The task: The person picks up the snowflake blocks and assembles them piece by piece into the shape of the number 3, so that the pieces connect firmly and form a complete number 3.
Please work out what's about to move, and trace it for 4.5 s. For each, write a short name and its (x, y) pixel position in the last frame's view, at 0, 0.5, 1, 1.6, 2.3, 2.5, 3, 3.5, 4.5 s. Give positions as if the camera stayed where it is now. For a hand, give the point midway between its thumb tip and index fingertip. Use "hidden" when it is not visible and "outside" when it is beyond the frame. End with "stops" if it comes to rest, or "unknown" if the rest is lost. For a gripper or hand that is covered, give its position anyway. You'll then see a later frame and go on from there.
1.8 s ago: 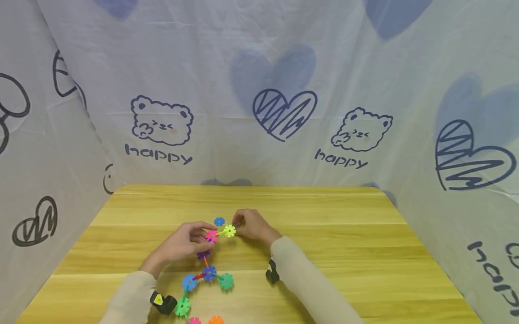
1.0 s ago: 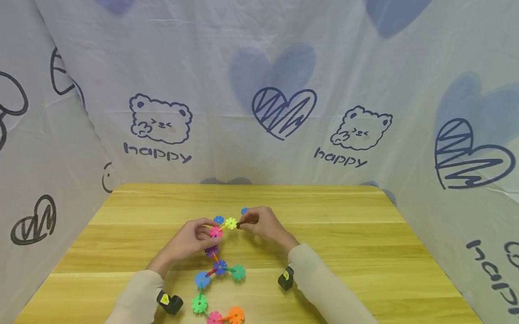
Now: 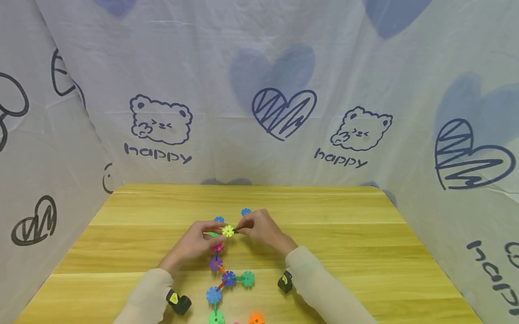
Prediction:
multicolored snowflake block assembly: (229, 279) (227, 279) (226, 280) (210, 278) (212, 278) (214, 277) (220, 276) (224, 276) (225, 279)
brown snowflake block: (237, 230) (234, 230) (231, 230) (211, 229) (213, 229) (214, 227) (222, 225) (227, 226) (231, 232)
light green snowflake block: (214, 235) (214, 235) (214, 235) (214, 235) (223, 237) (228, 239) (238, 237) (240, 230) (240, 230)
left hand: (227, 228) (224, 229) (221, 228) (203, 228) (205, 228) (208, 227) (214, 225) (220, 226) (222, 228)
right hand: (237, 227) (234, 228) (231, 227) (219, 230) (221, 235) (227, 235) (236, 231) (239, 226) (238, 222)

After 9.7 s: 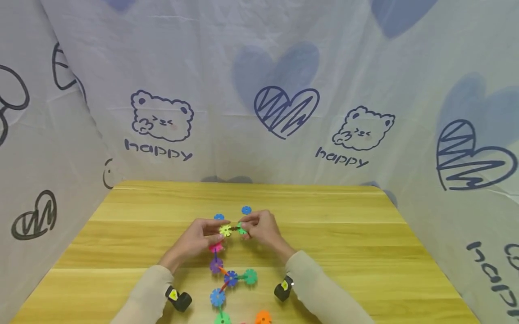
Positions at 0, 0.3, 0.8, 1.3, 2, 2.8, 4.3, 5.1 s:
multicolored snowflake block assembly: (231, 279) (234, 281) (232, 287) (231, 290) (231, 292) (235, 283) (235, 283) (222, 281)
brown snowflake block: (234, 229) (235, 229) (228, 234) (226, 241) (222, 242) (221, 235) (219, 236) hidden
light green snowflake block: (242, 229) (242, 228) (236, 233) (234, 236) (230, 236) (228, 230) (227, 228) (208, 233)
blue snowflake block: (247, 210) (247, 210) (247, 210) (246, 213) (248, 225) (237, 229) (235, 228) (217, 233)
left hand: (228, 226) (230, 228) (227, 229) (231, 229) (227, 229) (225, 223) (223, 224) (208, 228)
right hand: (241, 221) (239, 220) (248, 210) (243, 213) (246, 220) (237, 227) (234, 227) (220, 218)

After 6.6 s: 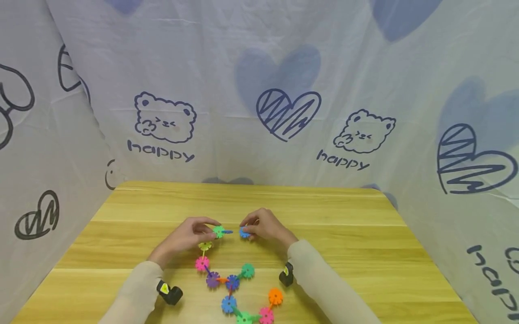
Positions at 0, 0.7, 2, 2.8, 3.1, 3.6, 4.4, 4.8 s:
multicolored snowflake block assembly: (233, 283) (238, 283) (244, 283) (237, 259) (235, 257) (236, 253) (248, 217) (254, 220)
light green snowflake block: (219, 231) (224, 232) (231, 232) (209, 223) (204, 223) (202, 221) (209, 218) (211, 217)
blue snowflake block: (228, 232) (233, 232) (239, 232) (216, 221) (211, 220) (208, 220) (212, 221) (213, 225)
blue snowflake block: (245, 233) (242, 232) (246, 234) (223, 220) (218, 219) (215, 219) (218, 226) (215, 232)
left hand: (219, 226) (223, 226) (230, 227) (210, 219) (205, 216) (204, 214) (209, 209) (218, 203)
right hand: (241, 225) (242, 225) (246, 228) (260, 239) (265, 261) (268, 266) (276, 231) (281, 227)

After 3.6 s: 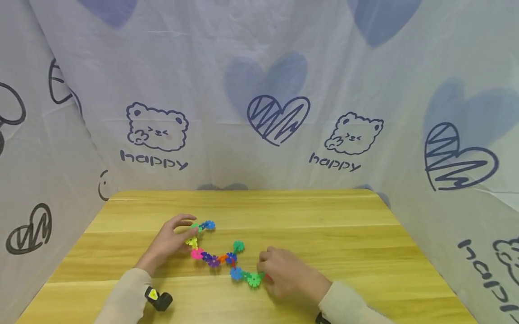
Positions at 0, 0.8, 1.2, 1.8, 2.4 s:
multicolored snowflake block assembly: (231, 258) (242, 221) (249, 224) (258, 244) hidden
brown snowflake block: hidden (200, 219) (209, 214) (238, 216) hidden
light green snowflake block: (196, 228) (203, 224) (205, 223) (231, 219) hidden
blue snowflake block: (203, 226) (207, 227) (208, 231) (227, 225) hidden
blue snowflake block: (209, 225) (212, 231) (210, 238) (223, 231) hidden
left hand: (199, 220) (203, 215) (212, 209) (230, 212) unknown
right hand: (264, 270) (270, 235) (276, 230) (278, 260) unknown

